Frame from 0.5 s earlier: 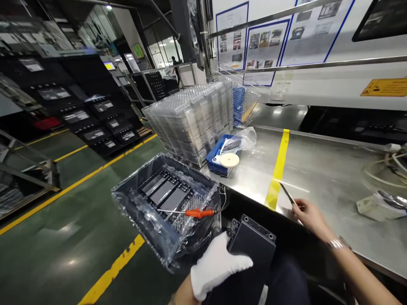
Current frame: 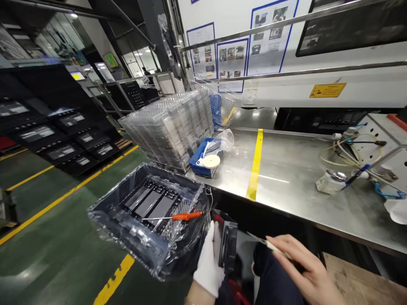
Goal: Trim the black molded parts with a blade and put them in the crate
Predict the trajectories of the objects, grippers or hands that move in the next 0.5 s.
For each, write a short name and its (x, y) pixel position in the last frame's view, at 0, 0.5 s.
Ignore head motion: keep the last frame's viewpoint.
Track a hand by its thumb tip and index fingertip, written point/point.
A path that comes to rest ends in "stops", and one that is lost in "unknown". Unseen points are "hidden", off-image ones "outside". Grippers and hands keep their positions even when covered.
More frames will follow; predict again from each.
slim silver utility knife: (268, 245) (258, 246)

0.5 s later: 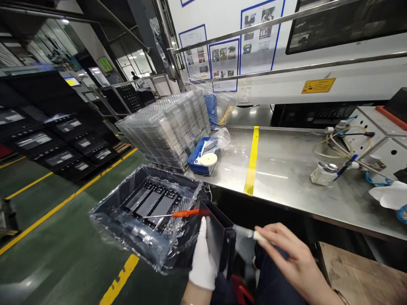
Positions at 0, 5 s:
black molded plastic part: (219, 239) (227, 255)
slim silver utility knife: (253, 235) (245, 229)
left hand: (213, 234)/(208, 216) (219, 239)/(223, 225)

